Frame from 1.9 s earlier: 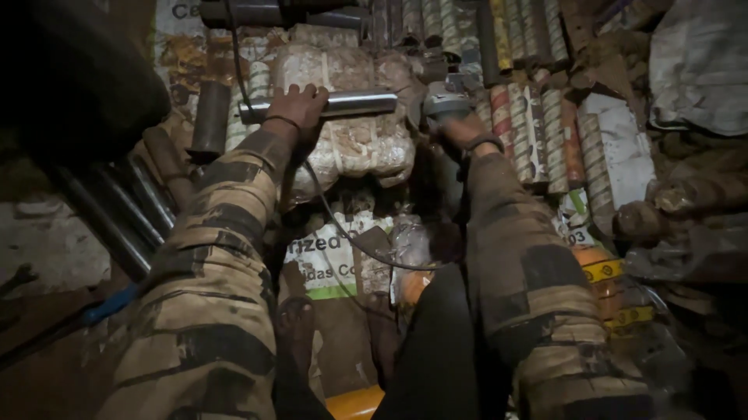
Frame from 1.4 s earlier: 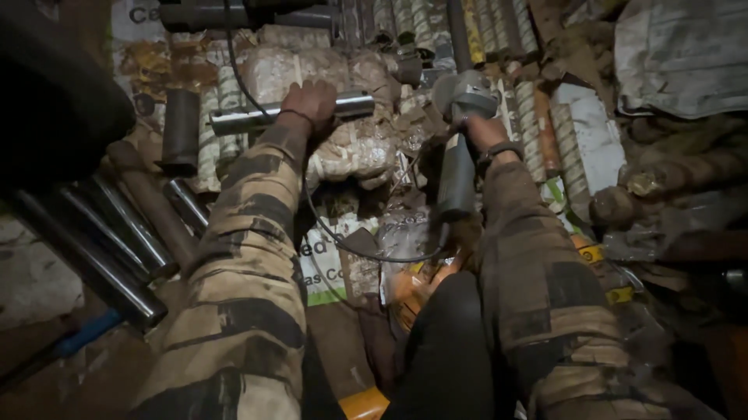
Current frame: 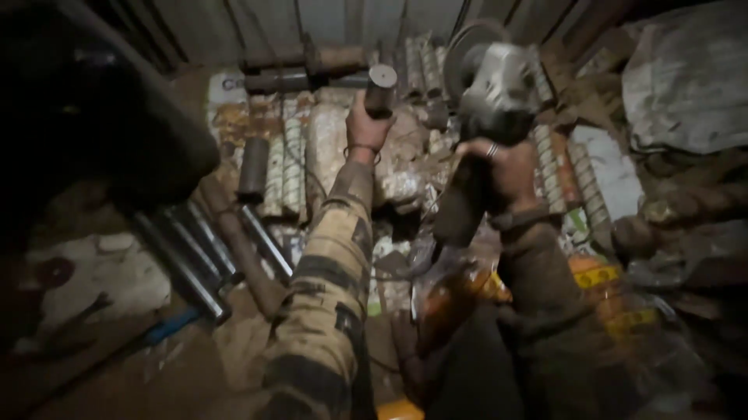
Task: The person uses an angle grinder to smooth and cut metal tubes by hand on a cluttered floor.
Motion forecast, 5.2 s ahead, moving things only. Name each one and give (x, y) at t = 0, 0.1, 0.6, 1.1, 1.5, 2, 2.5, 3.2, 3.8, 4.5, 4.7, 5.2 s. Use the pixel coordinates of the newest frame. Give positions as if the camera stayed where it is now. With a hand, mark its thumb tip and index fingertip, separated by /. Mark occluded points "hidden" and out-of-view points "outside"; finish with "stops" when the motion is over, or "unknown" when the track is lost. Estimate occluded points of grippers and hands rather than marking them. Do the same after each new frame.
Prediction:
shiny steel rod: (376, 103) (377, 114) (376, 124) (369, 129) (376, 139) (374, 144) (371, 146) (369, 147) (368, 139) (367, 130) stops
corded angle grinder: (482, 128) (493, 142) (472, 129) (445, 141) (434, 151) (432, 152) (434, 155) (440, 159) (420, 145) (434, 130) stops
left hand: (394, 118)/(375, 97) (394, 124)/(374, 103) (394, 123)/(375, 94) (389, 126)/(364, 99) (394, 129)/(378, 104) (392, 133)/(379, 106) (387, 135)/(378, 119) (384, 137)/(376, 132) unknown
right hand: (463, 153)/(464, 151) (475, 149)/(474, 146) (454, 147)/(457, 130) (430, 153)/(446, 129) (416, 158)/(439, 134) (415, 158)/(447, 134) (418, 159)/(445, 136) (427, 160)/(445, 134) (405, 138)/(418, 129) (418, 134)/(447, 111) stops

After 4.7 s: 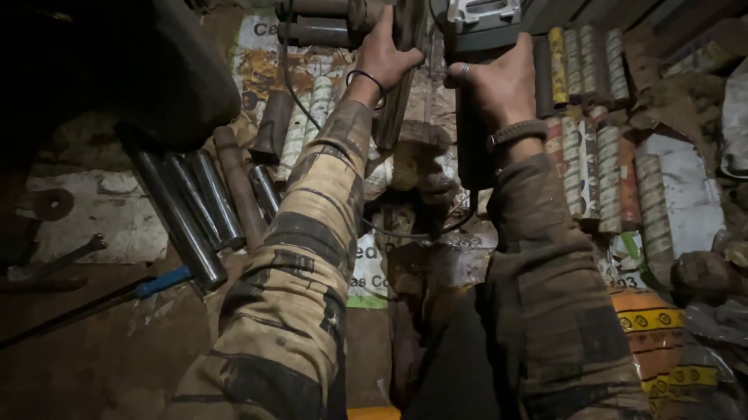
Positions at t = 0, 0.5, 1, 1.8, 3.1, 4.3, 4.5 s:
shiny steel rod: (401, 65) (403, 66) (403, 66) (383, 65) (402, 63) stops
left hand: (418, 53)/(394, 4) (418, 52)/outside (418, 51)/outside (396, 47)/(365, 8) (418, 53)/(406, 13) (422, 51)/(403, 3) (423, 50)/(402, 4)

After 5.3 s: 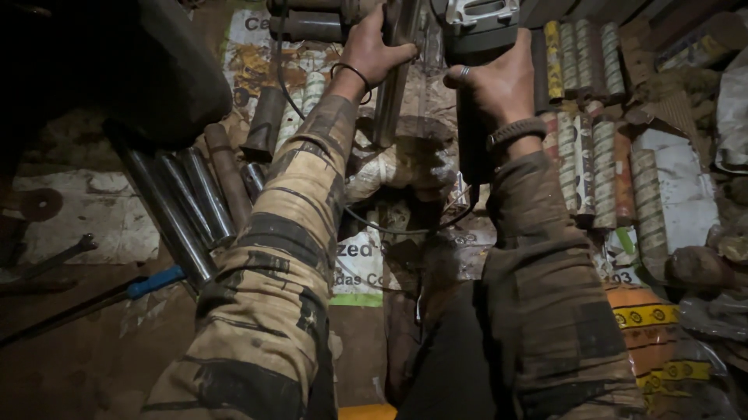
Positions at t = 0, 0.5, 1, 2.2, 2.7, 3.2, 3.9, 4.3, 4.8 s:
shiny steel rod: (396, 62) (394, 61) (396, 64) (397, 62) (384, 51) (389, 50) stops
left hand: (412, 48)/(396, 13) (410, 50)/(396, 14) (408, 53)/(396, 10) (408, 49)/(391, 9) (393, 36)/(386, 15) (398, 38)/(392, 19) (404, 40)/(394, 17) stops
right hand: (451, 73)/(500, 32) (449, 71)/(495, 35) (447, 73)/(493, 35) (449, 72)/(496, 32) (463, 59)/(504, 35) (449, 65)/(496, 26) (443, 63)/(477, 22) (453, 63)/(495, 23) (452, 64)/(491, 26)

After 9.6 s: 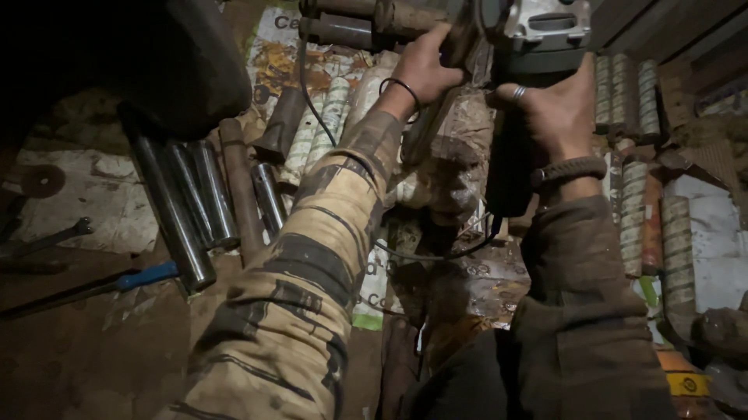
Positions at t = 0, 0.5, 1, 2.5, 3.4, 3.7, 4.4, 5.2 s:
corded angle grinder: (529, 79) (543, 80) (539, 82) (543, 83) (543, 86) (542, 88) (540, 85) (553, 88)
left hand: (460, 73)/(455, 30) (459, 71)/(444, 24) (457, 72)/(444, 35) (461, 69)/(449, 30) (459, 68)/(442, 26) (459, 70)/(442, 35) (447, 67)/(428, 45) (465, 79)/(457, 38)
right hand: (504, 87)/(542, 51) (516, 85)/(555, 45) (513, 89)/(550, 49) (512, 90)/(556, 46) (509, 95)/(554, 52) (514, 95)/(573, 48) (518, 99)/(563, 68) (533, 93)/(564, 61)

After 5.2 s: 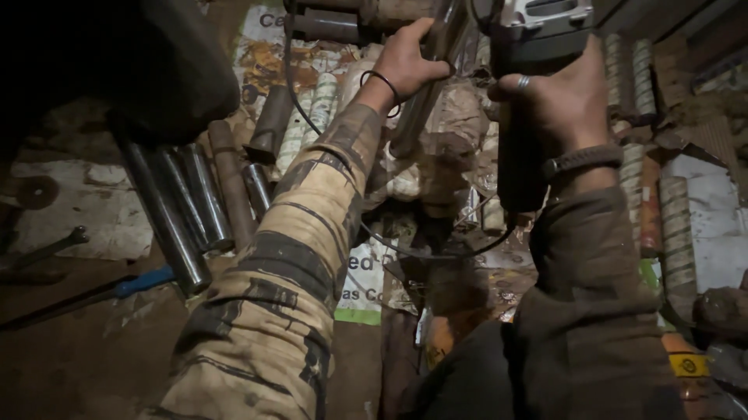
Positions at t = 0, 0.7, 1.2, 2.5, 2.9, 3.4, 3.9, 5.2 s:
corded angle grinder: (533, 70) (535, 76) (536, 71) (527, 70) (523, 67) (503, 68) (511, 60) (503, 57)
left hand: (447, 67)/(437, 26) (443, 69)/(430, 32) (444, 70)/(423, 18) (443, 67)/(432, 22) (443, 66)/(429, 18) (438, 63)/(416, 15) (445, 60)/(418, 11) (443, 59)/(419, 9)
right hand: (512, 76)/(542, 42) (513, 76)/(544, 46) (516, 79)/(547, 47) (504, 75)/(535, 42) (498, 71)/(542, 35) (473, 75)/(523, 36) (487, 61)/(542, 29) (480, 58)/(523, 33)

